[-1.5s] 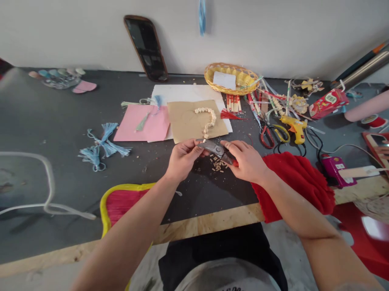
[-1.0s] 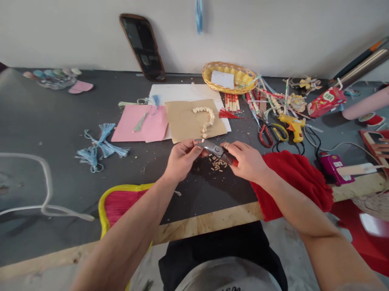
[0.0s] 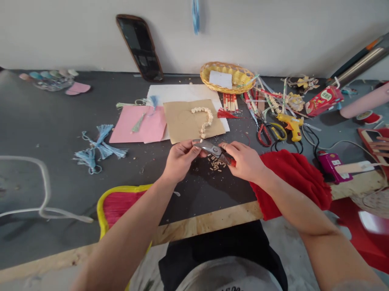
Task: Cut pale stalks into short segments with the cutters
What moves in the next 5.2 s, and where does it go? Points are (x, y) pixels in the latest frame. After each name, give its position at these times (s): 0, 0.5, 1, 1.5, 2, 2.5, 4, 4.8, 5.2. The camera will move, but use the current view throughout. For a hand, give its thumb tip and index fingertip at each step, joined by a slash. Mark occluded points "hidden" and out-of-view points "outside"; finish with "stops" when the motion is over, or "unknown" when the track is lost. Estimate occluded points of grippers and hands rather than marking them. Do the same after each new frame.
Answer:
right hand: (230, 161)/(219, 147) (229, 160)/(219, 143) (229, 160)/(218, 145) (226, 160)/(218, 142) (223, 161)/(218, 144) (223, 162)/(217, 147) (226, 159)/(219, 145) (228, 160)/(220, 148) (226, 158)/(221, 139)

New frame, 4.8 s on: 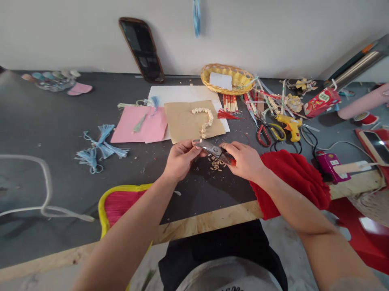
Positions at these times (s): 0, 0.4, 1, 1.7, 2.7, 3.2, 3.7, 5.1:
pruning cutters with red and white handles: (222, 154) (223, 151) (233, 138) (242, 131) (217, 148) (217, 149) (218, 152) (214, 149)
left hand: (205, 147)/(203, 149) (203, 144)/(202, 150) (199, 140)/(201, 144) (202, 142)/(199, 144) (200, 142)/(199, 144) (200, 143)/(198, 145) (200, 141)/(199, 145) (202, 145)/(199, 144)
right hand: (228, 160)/(220, 148) (226, 157)/(221, 139) (229, 147)/(236, 140) (244, 141)/(240, 141) (229, 161)/(220, 156) (229, 161)/(219, 157) (228, 161)/(221, 155) (225, 158)/(225, 150)

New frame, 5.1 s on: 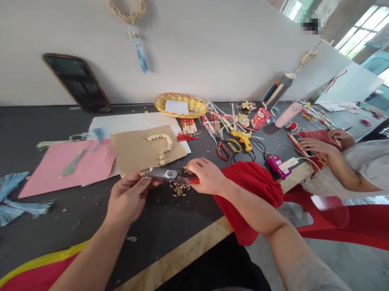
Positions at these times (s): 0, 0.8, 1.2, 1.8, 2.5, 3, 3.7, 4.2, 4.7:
right hand: (190, 182)/(188, 174) (191, 185)/(180, 168) stops

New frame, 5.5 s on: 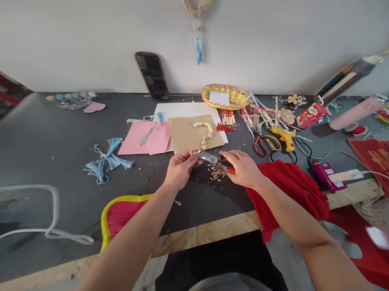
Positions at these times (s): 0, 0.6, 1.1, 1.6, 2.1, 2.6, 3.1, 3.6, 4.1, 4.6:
pruning cutters with red and white handles: (218, 162) (219, 163) (218, 163) (227, 149) (237, 145) (240, 146) (244, 149) stops
short pale stalk: (198, 152) (199, 152) (198, 152) (198, 151) (196, 150) (209, 160) (216, 166) stops
left hand: (201, 156)/(197, 159) (201, 157)/(199, 159) (201, 156)/(199, 161) (200, 153)/(199, 155) (196, 151)/(196, 155) (210, 163)/(207, 162) (214, 166)/(214, 167) (215, 167)/(214, 167) (216, 169)/(217, 169) (216, 169)/(217, 169)
right hand: (227, 170)/(219, 154) (228, 170)/(220, 157) (225, 170)/(220, 154) (229, 159)/(229, 146) (237, 155)/(239, 139) (234, 152)/(232, 147) (220, 167)/(218, 169) (218, 167)/(227, 175) (220, 168)/(217, 169) (220, 166)/(219, 169)

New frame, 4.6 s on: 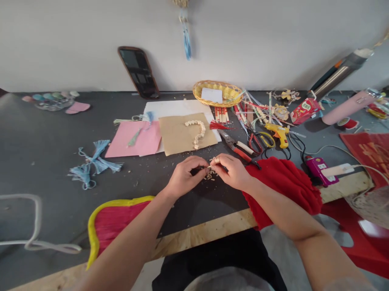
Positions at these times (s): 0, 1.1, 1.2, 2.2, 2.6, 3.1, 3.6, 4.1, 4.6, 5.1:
pruning cutters with red and white handles: (238, 146) (238, 146) (238, 146) (233, 144) (245, 142) (248, 126) (215, 153) (214, 158) (213, 160) (217, 157)
short pale stalk: (208, 166) (202, 159) (202, 158) (201, 158) (203, 157) (198, 150) (185, 143) (190, 146) (190, 146) (187, 148)
left hand: (208, 169)/(210, 169) (200, 160)/(201, 161) (200, 161)/(200, 161) (199, 161)/(200, 162) (200, 160)/(202, 162) (199, 153)/(200, 153) (185, 146)/(189, 149) (189, 149)/(193, 152) (190, 150)/(193, 153) (186, 151)/(190, 144)
right hand: (213, 166)/(212, 169) (215, 162)/(213, 162) (215, 162)/(213, 162) (233, 154)/(237, 148) (240, 144)/(242, 143) (251, 143)/(241, 137) (226, 166)/(219, 162) (225, 169)/(217, 165) (225, 169)/(215, 166) (231, 163)/(224, 161)

